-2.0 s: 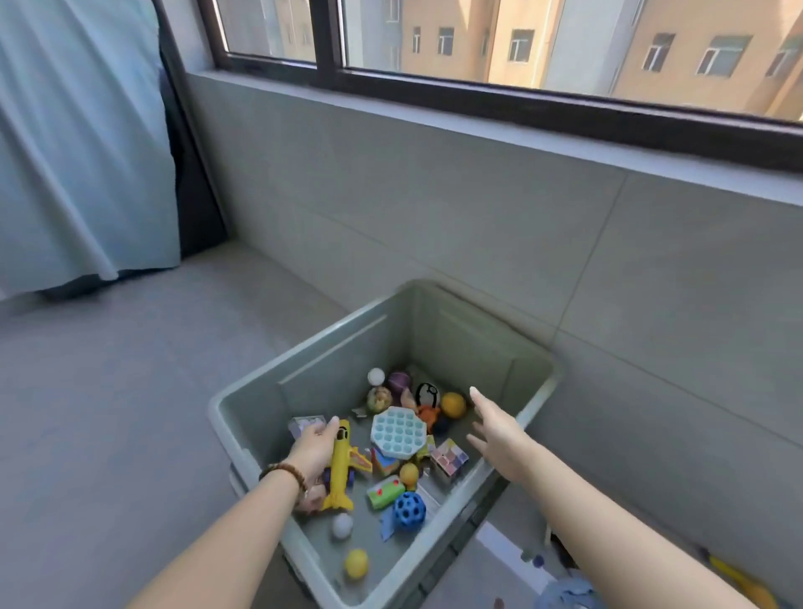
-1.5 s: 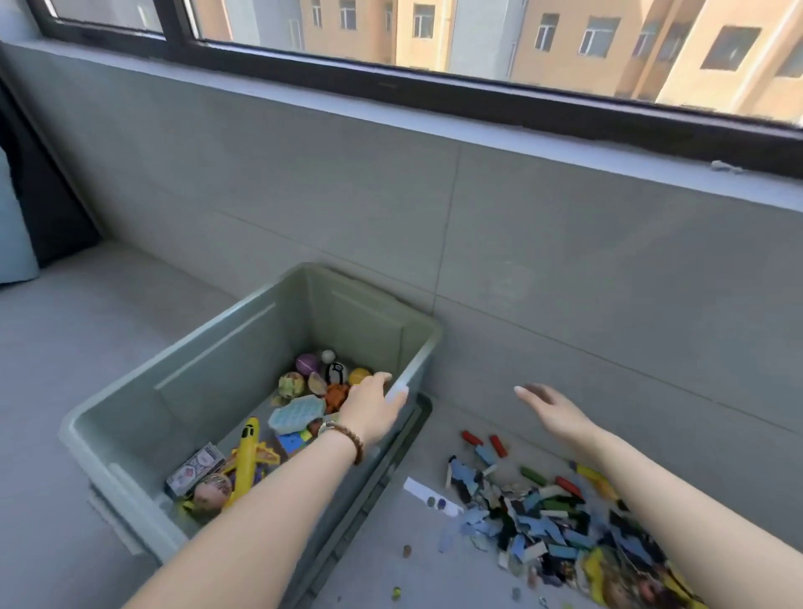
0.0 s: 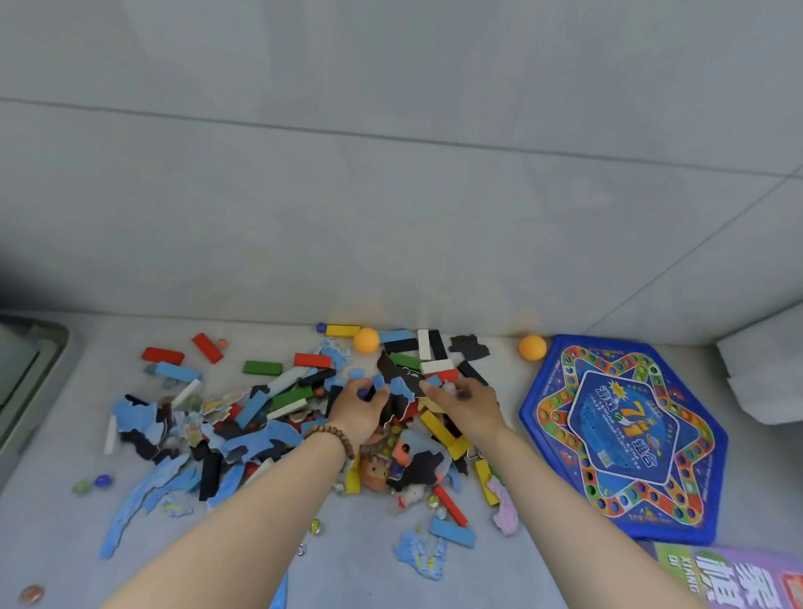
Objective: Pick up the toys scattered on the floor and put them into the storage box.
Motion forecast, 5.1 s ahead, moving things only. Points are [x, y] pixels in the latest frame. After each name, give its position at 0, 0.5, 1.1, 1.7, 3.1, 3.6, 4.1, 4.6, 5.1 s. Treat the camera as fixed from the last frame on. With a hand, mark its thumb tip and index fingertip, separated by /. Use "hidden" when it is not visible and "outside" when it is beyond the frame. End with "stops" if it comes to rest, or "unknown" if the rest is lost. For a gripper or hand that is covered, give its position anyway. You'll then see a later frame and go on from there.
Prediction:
bunch of dark puzzle pieces and blocks: [404, 394] [412, 394] [417, 388] [430, 362] outside hidden hidden hidden hidden
left hand: [385, 383]/[371, 382] [404, 389]/[386, 389] [414, 393]/[394, 385] [414, 356]/[412, 373] outside outside [51, 392]/[53, 379] [229, 436]/[220, 429] [248, 442]/[243, 430]
right hand: [422, 379]/[444, 383] [424, 388]/[445, 379] [424, 408]/[439, 385] [441, 372]/[449, 358] outside outside [216, 386]/[266, 344] [268, 435]/[301, 392] [266, 441]/[289, 400]

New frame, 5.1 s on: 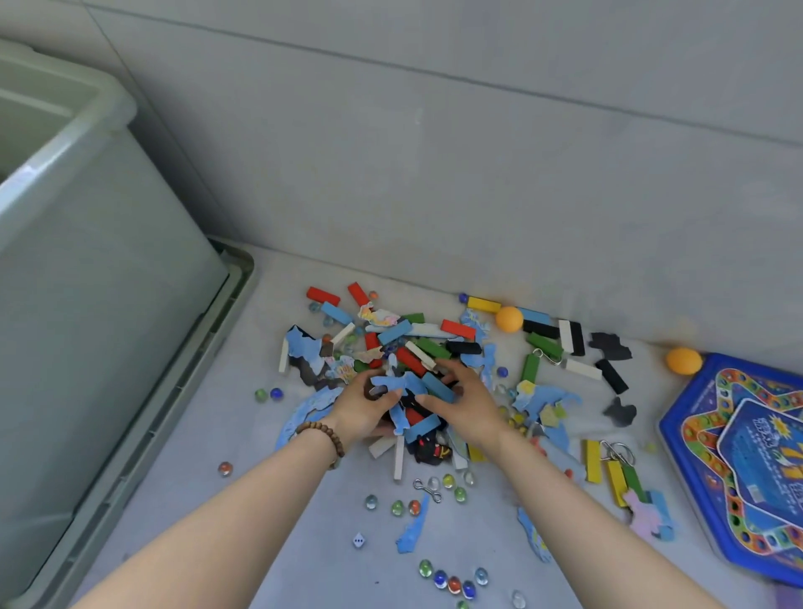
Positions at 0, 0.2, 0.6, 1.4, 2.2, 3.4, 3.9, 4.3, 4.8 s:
bunch of blue puzzle pieces and blocks: [404, 393] [407, 394] [412, 394] [336, 222] outside stops
bunch of white and red blocks and puzzle pieces: hidden hidden hidden [379, 335] [379, 335] [379, 335] [394, 337] [388, 353] [389, 359]
left hand: [400, 390]/[392, 378] [402, 389]/[396, 385] [409, 389]/[408, 381] [330, 216]/[338, 217] outside [370, 323]/[343, 280] [394, 338]/[354, 296] [380, 350]/[348, 319] [376, 345]/[355, 324]
right hand: [416, 393]/[433, 360] [419, 389]/[429, 362] [425, 384]/[426, 362] [349, 208]/[345, 186] outside [425, 352]/[455, 316] [404, 339]/[437, 311] [405, 356]/[433, 322] [398, 372]/[419, 351]

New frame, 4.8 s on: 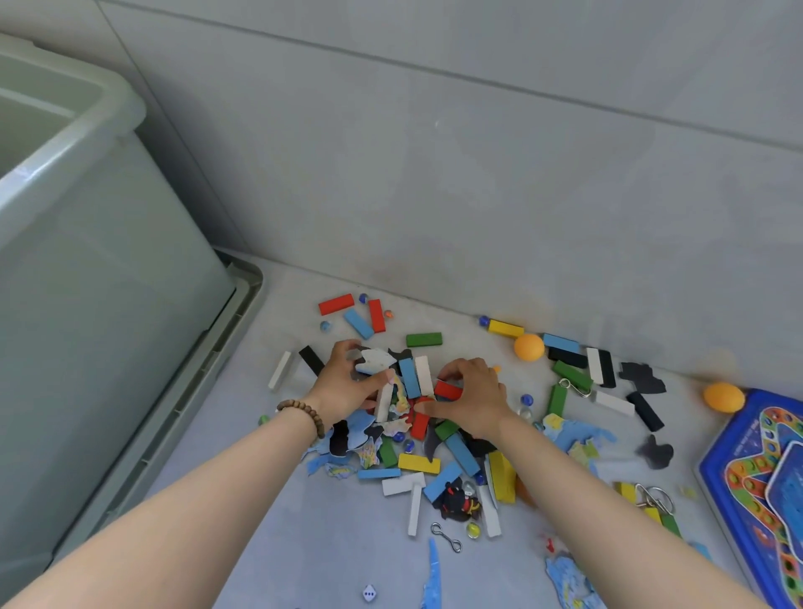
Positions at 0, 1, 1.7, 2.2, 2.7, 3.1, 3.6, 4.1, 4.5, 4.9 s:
bunch of white and red blocks and puzzle pieces: [404, 387] [414, 394] [433, 322] outside outside hidden hidden hidden hidden hidden
small white die: [369, 593] [369, 593] [369, 593] [369, 593] [369, 593] [369, 593] [369, 593] [367, 591] [359, 599] [350, 607]
left hand: [390, 370]/[367, 346] [414, 394]/[404, 379] [429, 330]/[428, 327] outside outside outside [215, 536]/[199, 470] [225, 512]/[232, 503] [188, 497]/[184, 519] [204, 582]/[197, 565]
right hand: [414, 401]/[437, 378] [434, 409]/[436, 388] [451, 328]/[446, 314] outside outside [236, 233]/[268, 206] [373, 547]/[384, 503] outside/[353, 588] [356, 598]/[354, 598] outside/[336, 608]

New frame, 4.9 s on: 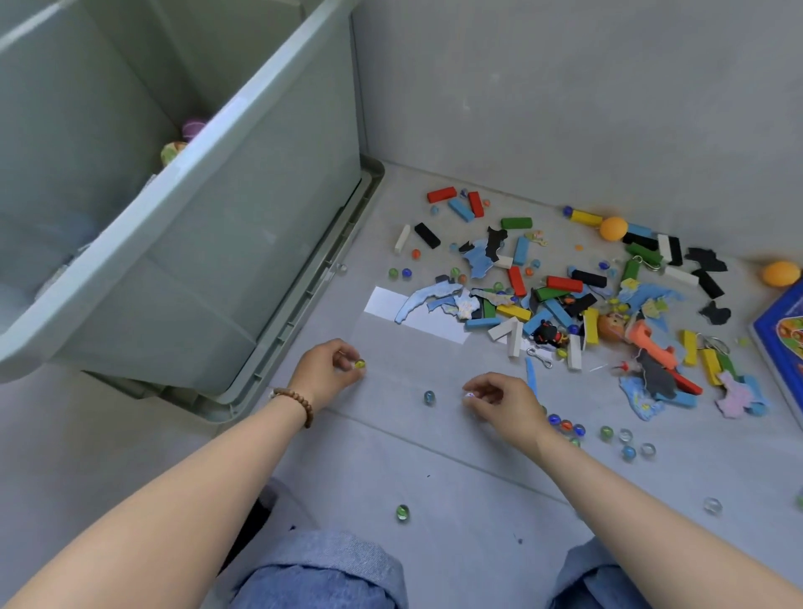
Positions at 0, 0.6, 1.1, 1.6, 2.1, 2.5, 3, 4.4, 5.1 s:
amber marble: hidden [390, 385] [368, 412] [373, 425] [379, 439] [438, 444] [516, 451] hidden hidden
yellow-green marble: [360, 365] [392, 374] [372, 404] [377, 417] [383, 431] hidden hidden hidden hidden
small white die: [469, 396] [410, 362] [373, 393] [342, 402] [388, 417] [445, 423] [520, 430] hidden hidden
blue-gray glass marble: [429, 397] [429, 397] [431, 396] [412, 413] [393, 430] [452, 436] [528, 443] hidden hidden
green marble: [401, 512] [401, 512] [401, 512] [413, 462] [425, 412] [467, 424] [520, 440] hidden hidden
green marble: [583, 509] [583, 509] [583, 509] [583, 509] [583, 509] [583, 509] [563, 431] hidden hidden
bunch of clear and tinted marbles: [627, 443] [627, 443] [627, 443] [627, 443] [627, 443] [627, 443] [627, 443] [669, 454] [417, 318]
left hand: [364, 368]/[357, 359] [392, 348]/[412, 357] [379, 373]/[394, 389] [370, 378]/[360, 413] [392, 385]/[412, 414] [478, 374]/[484, 404] [530, 398]/[552, 430] [556, 386]/[558, 418] [531, 305]/[537, 337]
right hand: [466, 396]/[463, 390] [408, 362]/[414, 349] [422, 398]/[422, 390] [393, 513]/[396, 487] [418, 415]/[421, 406] [559, 471]/[566, 458] [562, 436]/[574, 428] [644, 414]/[646, 430] [617, 321]/[602, 341]

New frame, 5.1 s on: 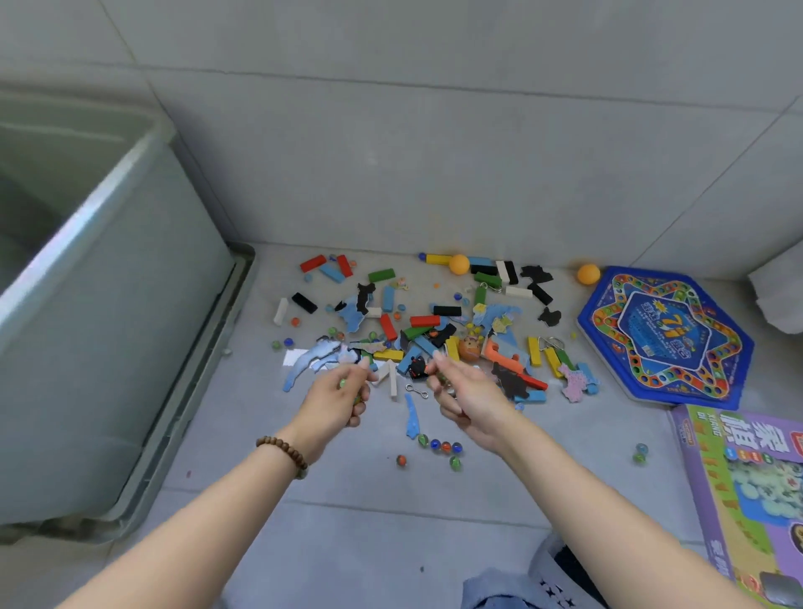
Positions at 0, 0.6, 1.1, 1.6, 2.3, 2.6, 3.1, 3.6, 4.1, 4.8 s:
green marble: [423, 441] [423, 441] [423, 441] [423, 441] [423, 441] [423, 441] [423, 441] [422, 437] [402, 447] hidden
blue marble: [435, 445] [435, 445] [435, 445] [435, 445] [435, 445] [435, 445] [435, 445] [435, 445] [454, 420] hidden
bunch of clear and tinted marbles: [270, 392] outside hidden hidden hidden hidden hidden hidden hidden hidden
clear marble: [572, 481] [572, 481] [572, 481] [572, 481] [572, 481] [572, 481] [572, 481] [572, 481] [572, 481] [590, 477]
left hand: [365, 356]/[377, 381] outside outside [240, 350]/[242, 320] [402, 459]/[399, 454] [408, 440]/[417, 444] [417, 422]/[412, 433] [430, 432]/[423, 432] [407, 403]/[421, 418] [507, 403]/[501, 429]
right hand: [436, 352]/[425, 372] outside outside [365, 350]/[376, 315] [452, 460]/[452, 446] [442, 445]/[441, 434] [430, 450]/[433, 436] [458, 444]/[461, 436] [443, 426]/[444, 410] [564, 477]/[583, 473]

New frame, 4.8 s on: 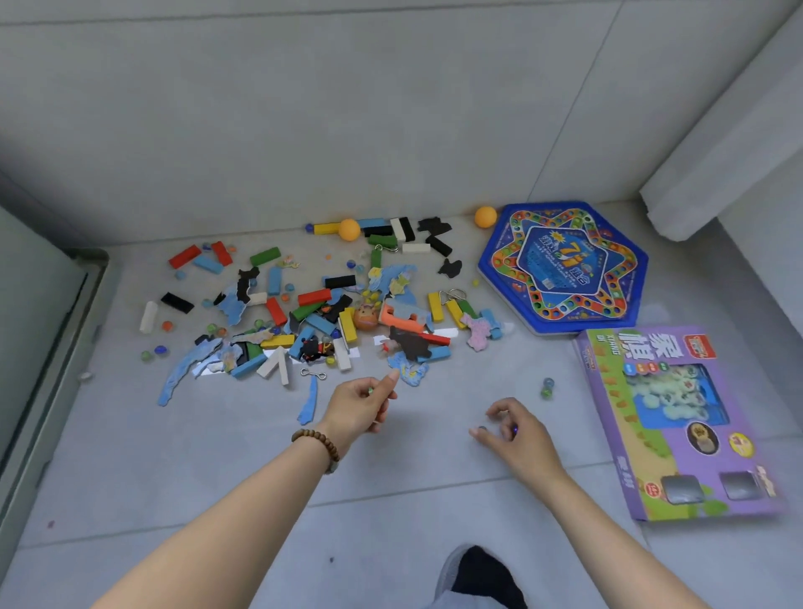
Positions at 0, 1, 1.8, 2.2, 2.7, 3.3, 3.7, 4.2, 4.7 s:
pair of green and blue marbles: [547, 388] [547, 388] [452, 316] outside hidden hidden hidden hidden hidden
left hand: [396, 368]/[393, 397] [442, 371]/[439, 401] [322, 296]/[329, 344] outside outside outside [114, 337]/[110, 320] [249, 366]/[233, 350] [282, 359]/[258, 341]
right hand: [472, 431]/[489, 423] [530, 382]/[551, 371] [442, 302]/[429, 304] outside outside outside [267, 326]/[288, 309] [317, 356]/[325, 331] [292, 347]/[308, 335]

